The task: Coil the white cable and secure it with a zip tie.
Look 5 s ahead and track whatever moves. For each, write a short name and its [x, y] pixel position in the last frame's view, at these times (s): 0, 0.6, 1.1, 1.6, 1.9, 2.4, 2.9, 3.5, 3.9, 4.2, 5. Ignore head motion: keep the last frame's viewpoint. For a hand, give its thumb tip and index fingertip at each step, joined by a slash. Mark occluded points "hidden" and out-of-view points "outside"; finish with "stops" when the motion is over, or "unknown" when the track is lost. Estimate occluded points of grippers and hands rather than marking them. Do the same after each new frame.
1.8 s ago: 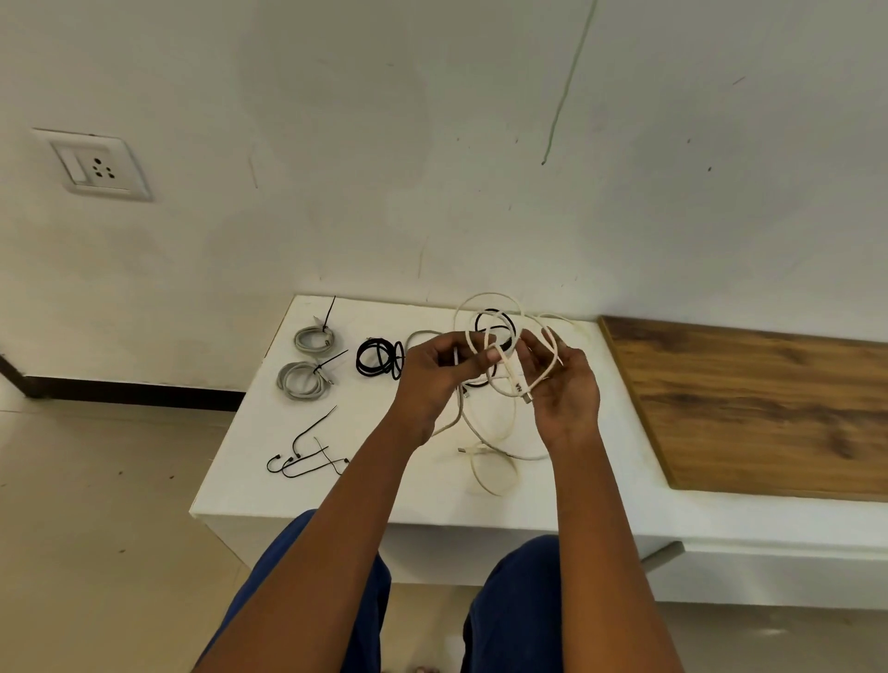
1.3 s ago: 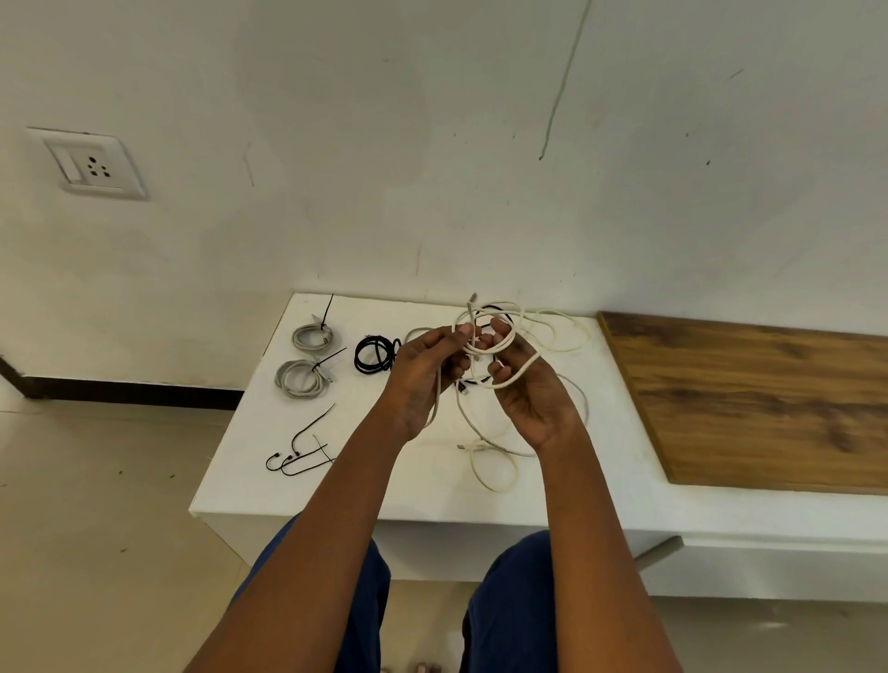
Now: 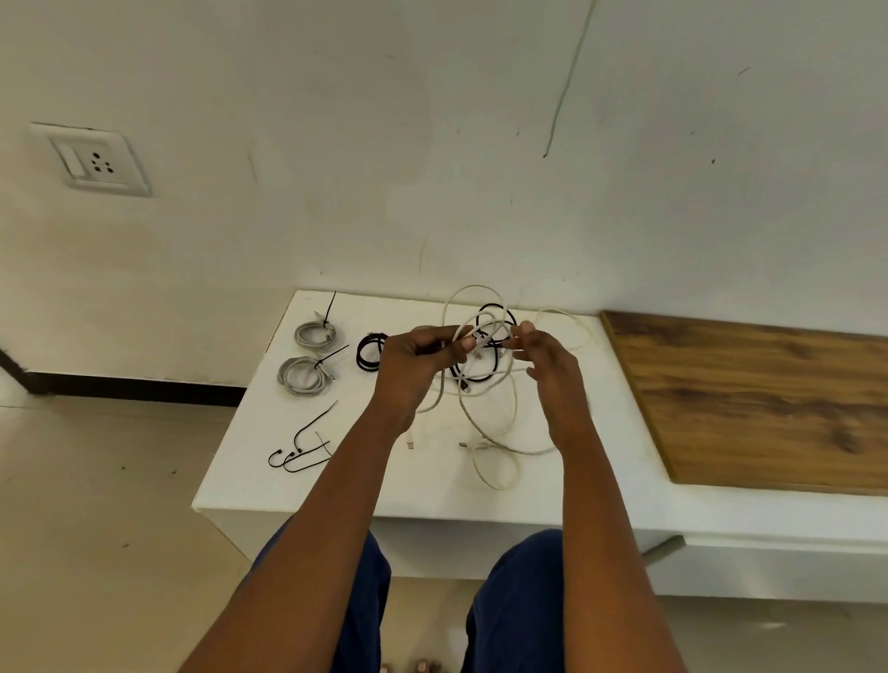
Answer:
white cable: [481, 333] [503, 332] [520, 320] [521, 327] [539, 331] [531, 313] [527, 312] [519, 325] [514, 335] [536, 333] [530, 328]
left hand: [470, 342]/[468, 329] [448, 320]/[453, 301] [368, 268]/[371, 245] [456, 304]/[469, 292] [496, 378]/[503, 362] [433, 327]/[432, 316] [389, 286]/[383, 274] [438, 279]/[434, 258] [464, 294]/[465, 274] [502, 328]/[504, 323] [443, 344]/[442, 342]
right hand: [523, 330]/[504, 336] [533, 346]/[535, 344] [607, 354]/[606, 358] [583, 337]/[580, 353] [569, 329]/[565, 341] [590, 340]/[580, 341] [604, 365]/[585, 369] [571, 372]/[555, 372] [514, 344]/[510, 342] [546, 334]/[524, 339] [582, 335]/[563, 339]

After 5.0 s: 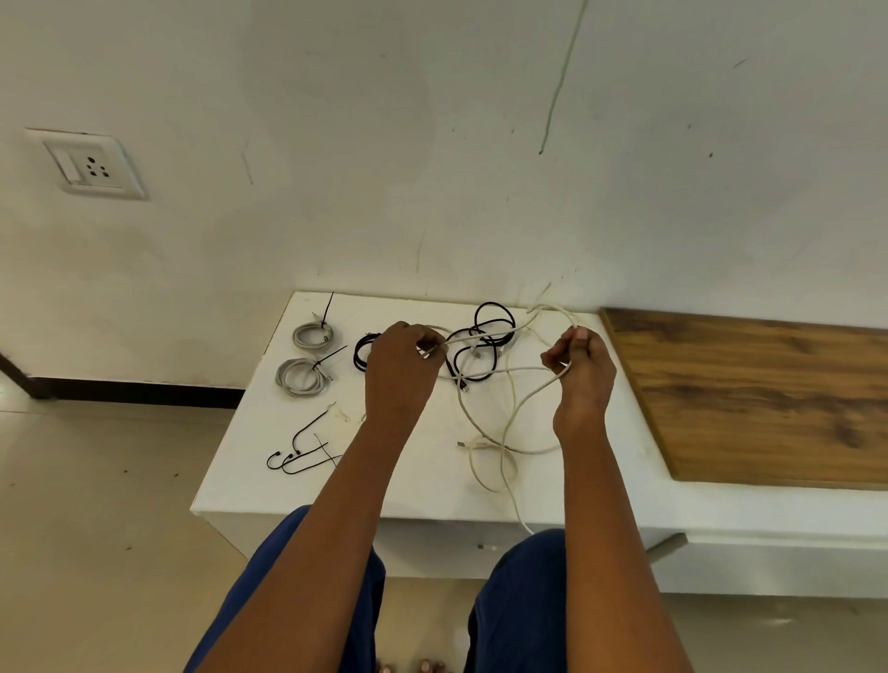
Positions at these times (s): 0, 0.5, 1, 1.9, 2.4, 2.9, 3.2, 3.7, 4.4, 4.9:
white cable: [527, 326] [540, 326] [520, 363] [509, 369] [509, 376] [499, 395] [517, 366] [538, 322] [523, 324] [461, 382]
left hand: [440, 344]/[438, 341] [401, 307]/[403, 293] [434, 299]/[436, 284] [419, 298]/[421, 286] [407, 303]/[410, 293] [476, 327]/[485, 315] [467, 336]/[477, 342] [435, 334]/[436, 340] [425, 316]/[425, 321] [345, 305]/[359, 302]
right hand: [579, 333]/[560, 337] [619, 357]/[602, 359] [561, 344]/[536, 355] [513, 373]/[521, 351] [563, 390]/[538, 360] [504, 322]/[485, 348] [547, 308]/[527, 327] [593, 318]/[566, 328] [551, 336]/[532, 339] [465, 386]/[455, 390]

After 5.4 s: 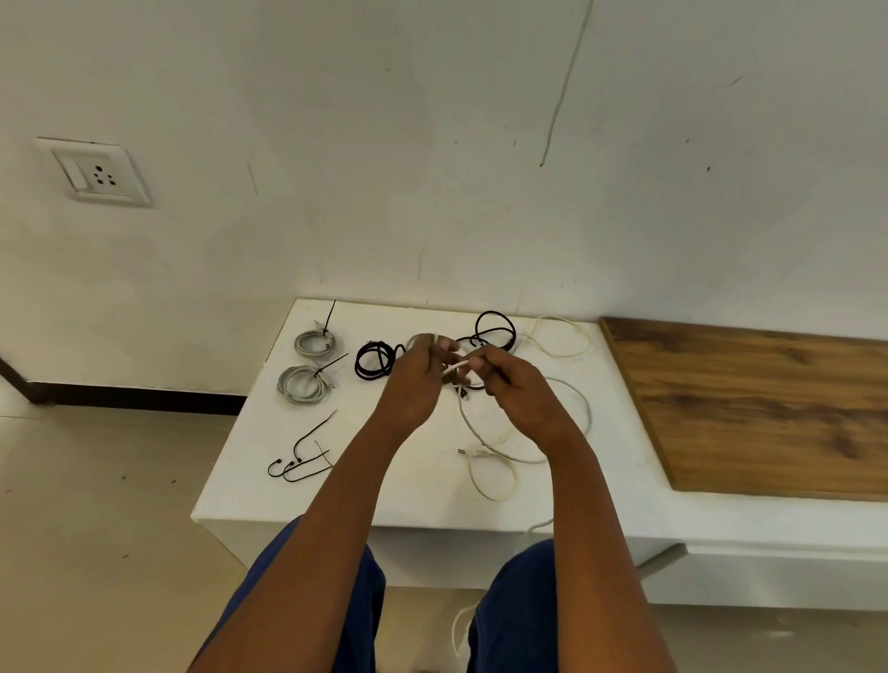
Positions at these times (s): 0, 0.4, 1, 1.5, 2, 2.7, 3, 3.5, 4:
white cable: [458, 365] [475, 361] [454, 383] [448, 392] [477, 363] [439, 358] [410, 369] [455, 371] [470, 381]
left hand: [437, 344]/[454, 352] [469, 338]/[476, 366] [366, 302]/[376, 312] [375, 325]/[392, 324] [465, 341]/[478, 379] [359, 303]/[350, 302] [359, 313]/[383, 311] [452, 344]/[467, 370] [468, 341]/[467, 368]
right hand: [474, 359]/[463, 370] [491, 339]/[485, 349] [461, 378]/[458, 398] [454, 393]/[437, 402] [476, 346]/[480, 345] [470, 364]/[469, 392] [446, 385]/[427, 402] [468, 351]/[470, 354] [479, 343]/[481, 350]

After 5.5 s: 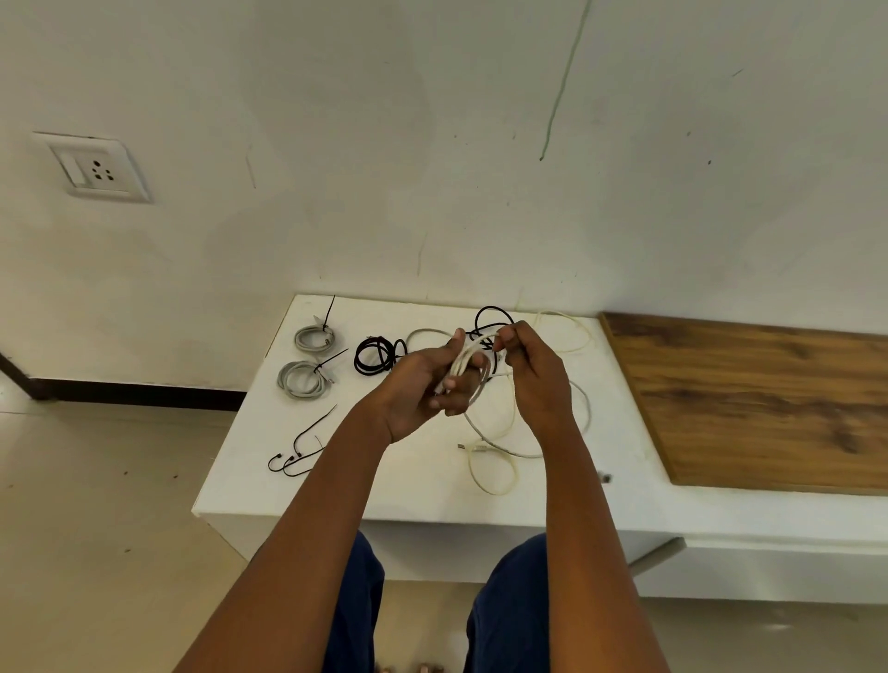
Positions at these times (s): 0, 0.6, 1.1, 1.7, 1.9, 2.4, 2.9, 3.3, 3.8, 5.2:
white cable: [475, 361] [403, 341] [401, 355] [392, 326] [379, 330] [397, 345] [452, 378] [458, 373] [443, 362] [451, 367]
left hand: [463, 326]/[478, 363] [359, 294]/[373, 303] [370, 312]/[382, 319] [367, 302]/[348, 303] [347, 302]/[355, 301] [415, 320]/[435, 340] [461, 351]/[473, 385] [457, 338]/[460, 369] [444, 325]/[445, 363] [435, 335]/[440, 361]
right hand: [509, 336]/[493, 347] [461, 371]/[454, 391] [462, 369]/[458, 393] [472, 377]/[466, 402] [454, 381]/[449, 405] [449, 373]/[444, 397] [472, 355]/[470, 362] [472, 343]/[452, 345] [462, 346]/[445, 326] [459, 345]/[443, 329]

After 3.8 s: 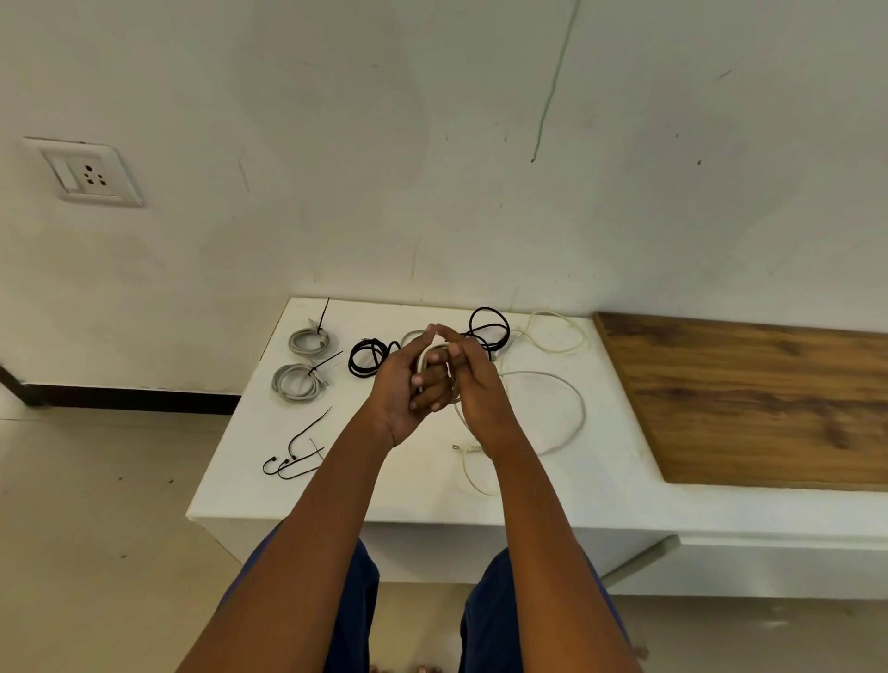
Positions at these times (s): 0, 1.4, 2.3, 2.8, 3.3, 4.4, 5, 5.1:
white cable: [436, 364] [444, 368] [420, 395] [428, 393] [433, 395] [456, 382] [450, 378] [449, 377]
black zip tie: [304, 430] [304, 430] [304, 430] [299, 424] [345, 410] [430, 373] [427, 380] [424, 384]
left hand: [436, 326]/[437, 364] [427, 336]/[433, 363] [308, 418]/[296, 411] [304, 433]/[284, 420] [361, 384]/[361, 386] [435, 367]/[444, 367] [440, 367]/[439, 381] [438, 369]/[438, 382]
right hand: [455, 347]/[438, 327] [452, 346]/[436, 330] [435, 364]/[413, 358] [443, 365]/[422, 357] [423, 375]/[417, 360] [447, 358]/[439, 358] [451, 357]/[445, 346] [465, 358]/[463, 343]

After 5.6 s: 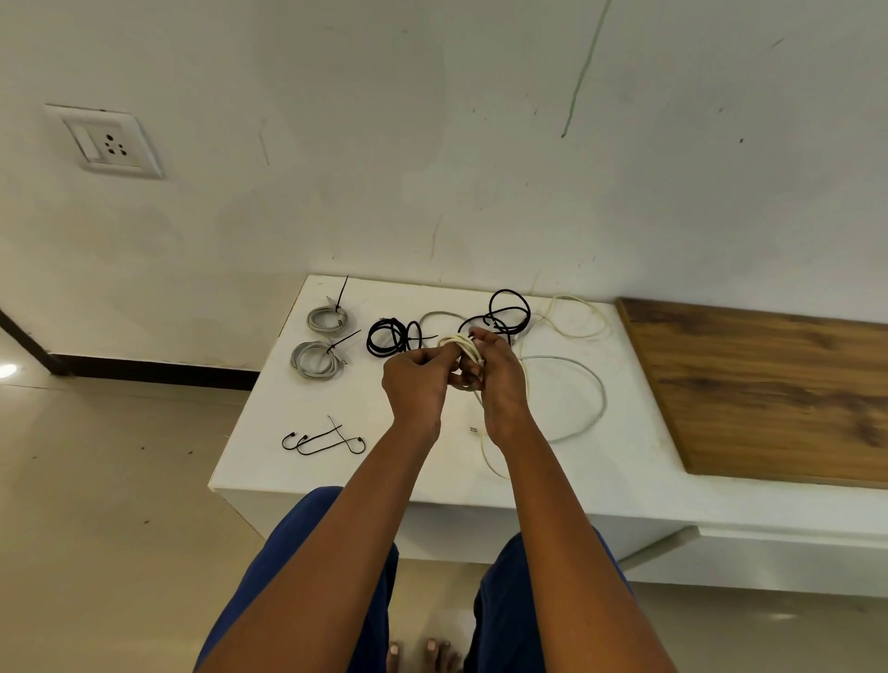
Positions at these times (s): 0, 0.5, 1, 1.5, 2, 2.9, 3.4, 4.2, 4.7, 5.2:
white cable: [463, 357] [474, 356] [489, 359] [476, 366] [477, 369] [476, 373] [473, 373] [463, 362] [471, 394] [476, 381]
black zip tie: [459, 361] [467, 360] [482, 348] [461, 321] [466, 316] [471, 334] [468, 333] [456, 324] [463, 353] [471, 351]
left hand: [456, 350]/[460, 358] [463, 348]/[469, 357] [473, 342]/[475, 340] [470, 328]/[468, 317] [460, 319]/[462, 308] [467, 335]/[465, 334] [461, 331]/[463, 329] [459, 329]/[457, 320] [443, 322]/[447, 310] [468, 348]/[469, 334]
right hand: [479, 345]/[466, 333] [481, 340]/[470, 339] [499, 331]/[493, 331] [482, 334]/[472, 335] [476, 334]/[471, 343] [473, 332]/[471, 345] [471, 332]/[465, 335] [468, 326]/[457, 329] [468, 358]/[468, 363] [489, 349]/[484, 355]

